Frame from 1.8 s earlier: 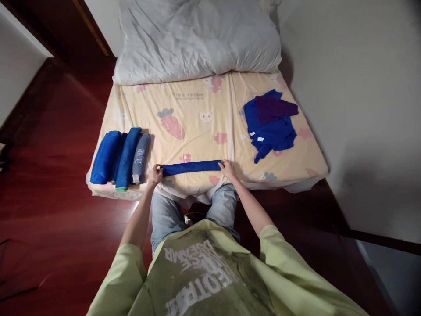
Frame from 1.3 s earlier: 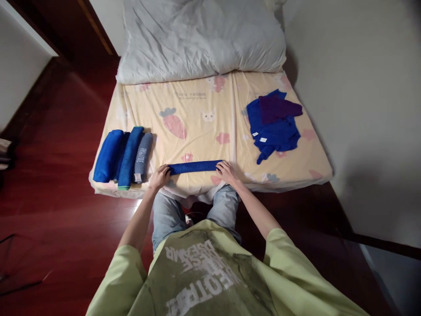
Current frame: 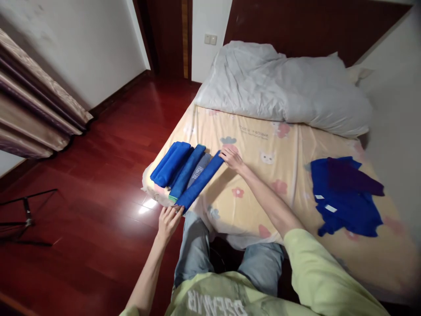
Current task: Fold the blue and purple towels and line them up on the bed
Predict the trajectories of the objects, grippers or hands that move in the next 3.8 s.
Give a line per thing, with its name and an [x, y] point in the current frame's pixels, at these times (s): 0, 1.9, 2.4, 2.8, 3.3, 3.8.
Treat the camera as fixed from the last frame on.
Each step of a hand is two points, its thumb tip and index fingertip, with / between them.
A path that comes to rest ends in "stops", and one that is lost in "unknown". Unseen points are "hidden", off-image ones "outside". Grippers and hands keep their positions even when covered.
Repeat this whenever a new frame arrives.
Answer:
blue towel: [201, 182] [184, 164] stops
blue towel: [349, 213] [349, 213] [360, 204] [336, 226] [284, 233] [262, 234]
right hand: [223, 158]/[217, 159] [357, 219]/[366, 207] [351, 214]/[343, 210] [296, 228]/[287, 223] [234, 250]/[226, 244] [212, 266]/[205, 267]

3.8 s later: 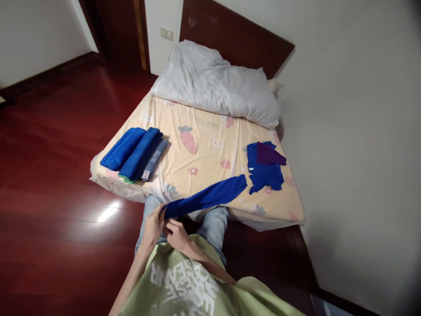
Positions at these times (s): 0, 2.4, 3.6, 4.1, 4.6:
blue towel: [207, 197] [155, 203] [231, 184] [239, 154] [212, 186]
right hand: [165, 228]/[159, 231] [247, 195]/[246, 194] [304, 186]/[306, 188] [311, 175]/[312, 175] [259, 206]/[261, 210]

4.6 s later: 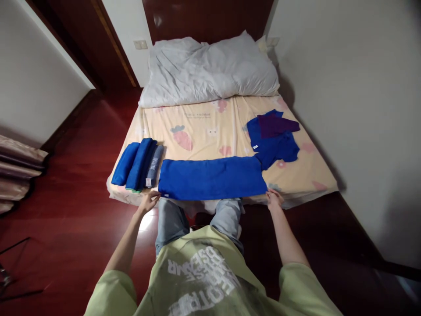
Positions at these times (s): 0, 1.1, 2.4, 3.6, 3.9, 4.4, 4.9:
blue towel: [212, 178] [210, 178] [207, 161] [214, 166] [215, 170] stops
left hand: [162, 195]/[162, 195] [168, 157]/[168, 158] [173, 181]/[174, 174] [167, 188]/[171, 181] [165, 192]/[170, 184] [177, 184]/[174, 175] [182, 170]/[176, 164]

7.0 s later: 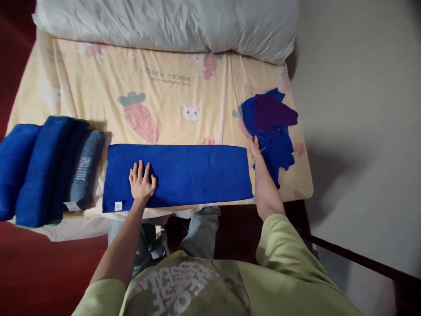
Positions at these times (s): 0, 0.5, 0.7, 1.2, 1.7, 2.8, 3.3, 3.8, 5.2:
blue towel: [179, 176] [183, 174] [187, 174] [184, 174] [185, 171] stops
left hand: [154, 178]/[150, 164] [154, 178]/[149, 164] [154, 177]/[150, 164] [151, 181]/[147, 166] [117, 225]/[107, 208] [120, 263]/[126, 252] [121, 265]/[126, 253] [120, 265]/[125, 254] [188, 150]/[184, 151]
right hand: [252, 135]/[254, 134] [231, 157]/[236, 149] [234, 163]/[239, 154] [227, 183]/[234, 174] [221, 234]/[223, 220] [191, 217]/[190, 215] [190, 213]/[188, 210] [186, 207]/[186, 205] [187, 202]/[185, 200]

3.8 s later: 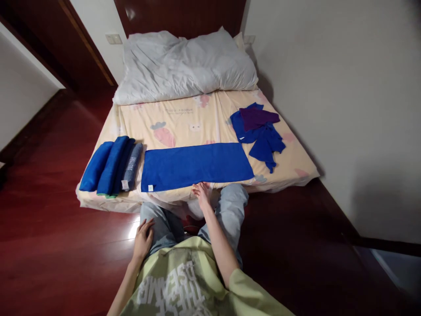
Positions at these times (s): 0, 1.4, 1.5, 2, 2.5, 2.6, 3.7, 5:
blue towel: [197, 166] [198, 167] [198, 167] [199, 164] [201, 158] [205, 153] [174, 154] [183, 163]
left hand: [152, 228]/[155, 224] [196, 148]/[193, 150] [196, 148]/[193, 150] [197, 139]/[194, 143] [187, 112]/[183, 122] [181, 109]/[178, 120] [106, 131]/[95, 143] [159, 180]/[159, 185]
right hand: [198, 182]/[198, 183] [200, 182]/[198, 182] [200, 181]/[198, 182] [203, 181]/[201, 183] [234, 162]/[230, 165] [239, 156]/[236, 160] [225, 130]/[233, 141] unknown

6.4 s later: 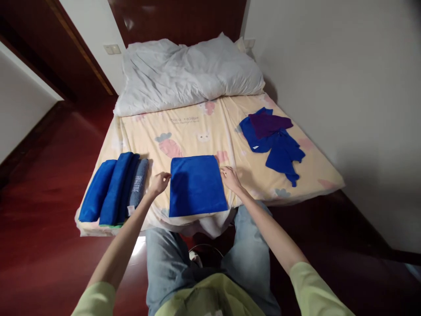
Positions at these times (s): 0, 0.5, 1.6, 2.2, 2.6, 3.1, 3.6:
blue towel: [197, 185] [198, 185] [198, 184] [197, 183] [197, 176] stops
left hand: [169, 177]/[173, 177] [176, 160]/[178, 159] [174, 160]/[175, 159] [174, 156]/[172, 156] [173, 152]/[172, 151] [185, 160]/[179, 153] [185, 207]/[187, 194]

